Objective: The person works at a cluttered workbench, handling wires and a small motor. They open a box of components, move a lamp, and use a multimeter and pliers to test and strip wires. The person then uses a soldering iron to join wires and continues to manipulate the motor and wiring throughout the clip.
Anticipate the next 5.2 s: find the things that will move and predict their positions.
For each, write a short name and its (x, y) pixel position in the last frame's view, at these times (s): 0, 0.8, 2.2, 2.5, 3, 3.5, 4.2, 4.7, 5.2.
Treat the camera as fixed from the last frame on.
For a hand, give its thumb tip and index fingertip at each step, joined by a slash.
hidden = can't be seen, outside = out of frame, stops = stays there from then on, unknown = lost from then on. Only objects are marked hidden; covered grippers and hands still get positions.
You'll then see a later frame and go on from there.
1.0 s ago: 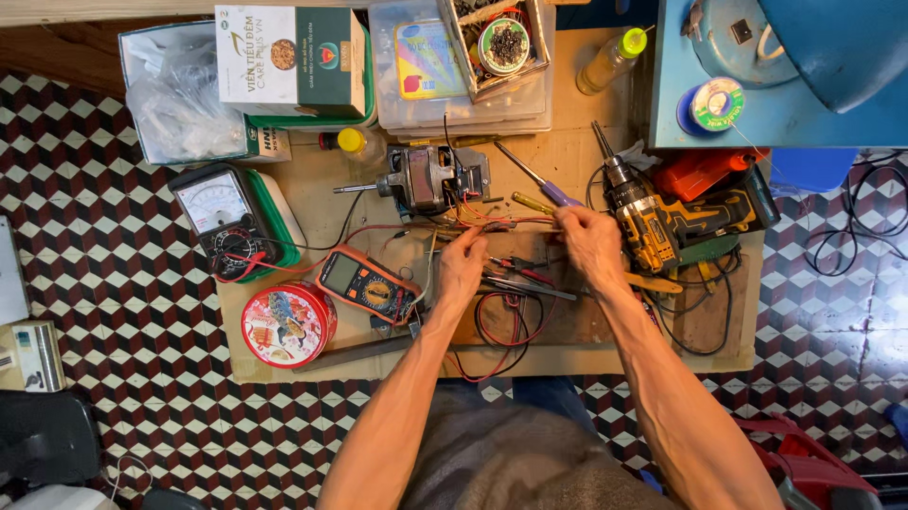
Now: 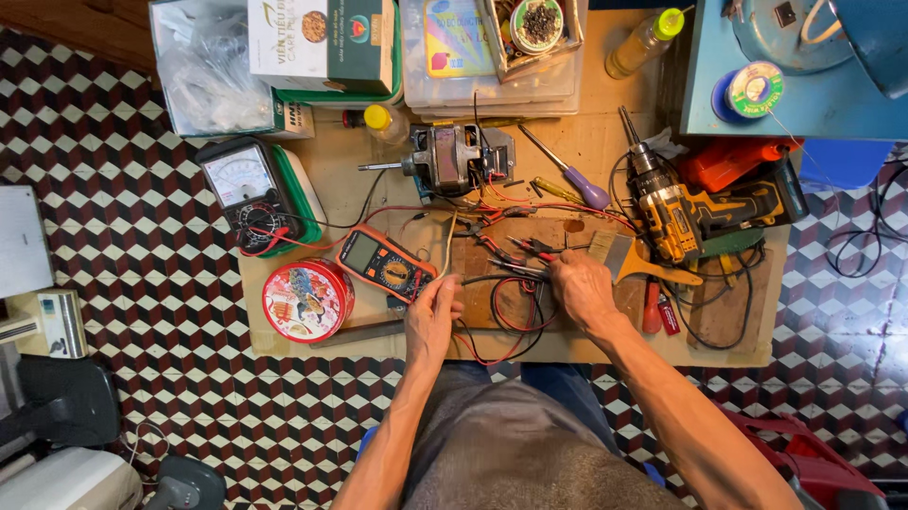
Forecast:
small electric motor with bracket and wires: (454, 159) (473, 149) (516, 263) (561, 308) (610, 334) (620, 339) (652, 358) (662, 378) (727, 377)
left hand: (447, 282)/(454, 276) (463, 185)/(453, 112) (510, 292)/(491, 243) (565, 323)/(526, 255) (607, 347)/(585, 275) (614, 355)/(599, 278) (654, 393)/(642, 317) (650, 393)/(658, 326) (691, 409)/(710, 314)
right hand: (560, 276)/(559, 274) (584, 265)/(583, 262) (680, 332)/(668, 315) (610, 353)/(615, 329) (665, 364)/(658, 344) (660, 371)/(648, 353) (717, 398)/(677, 371) (707, 406)/(664, 373) outside

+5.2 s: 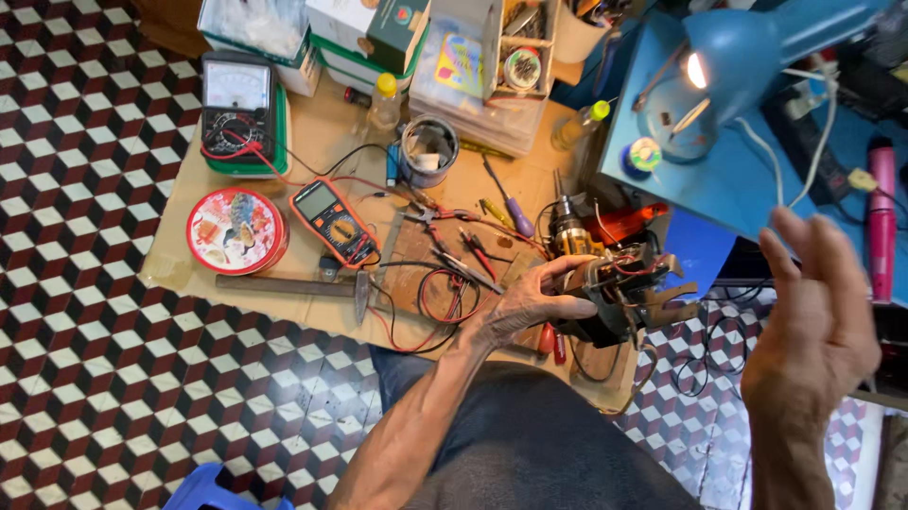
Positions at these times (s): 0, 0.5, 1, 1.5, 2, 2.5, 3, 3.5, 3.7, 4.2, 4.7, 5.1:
small electric motor with bracket and wires: (613, 295) (709, 291) (725, 286) (716, 287) (691, 275) (691, 277) (673, 269) (662, 247) (655, 233) (645, 215) (581, 209) (543, 212)
left hand: (588, 311)/(605, 264) (678, 332)/(684, 251) (687, 306)/(685, 271) (681, 279)/(672, 264) (658, 263)/(648, 253) (648, 277)/(664, 258) (633, 278)/(649, 255) (621, 253)/(624, 224) (611, 237)/(612, 214) (603, 219)/(601, 196) (532, 214)/(531, 196) (503, 203)/(497, 213)
right hand: (804, 278)/(821, 226) (650, 344)/(670, 295) (667, 323)/(703, 284) (657, 318)/(705, 284) (646, 305)/(704, 269) (642, 310)/(693, 273) (625, 304)/(674, 269) (623, 283)/(667, 247) (615, 278)/(662, 236) (599, 256)/(655, 208) (546, 252)/(582, 210) (514, 254)/(553, 208)

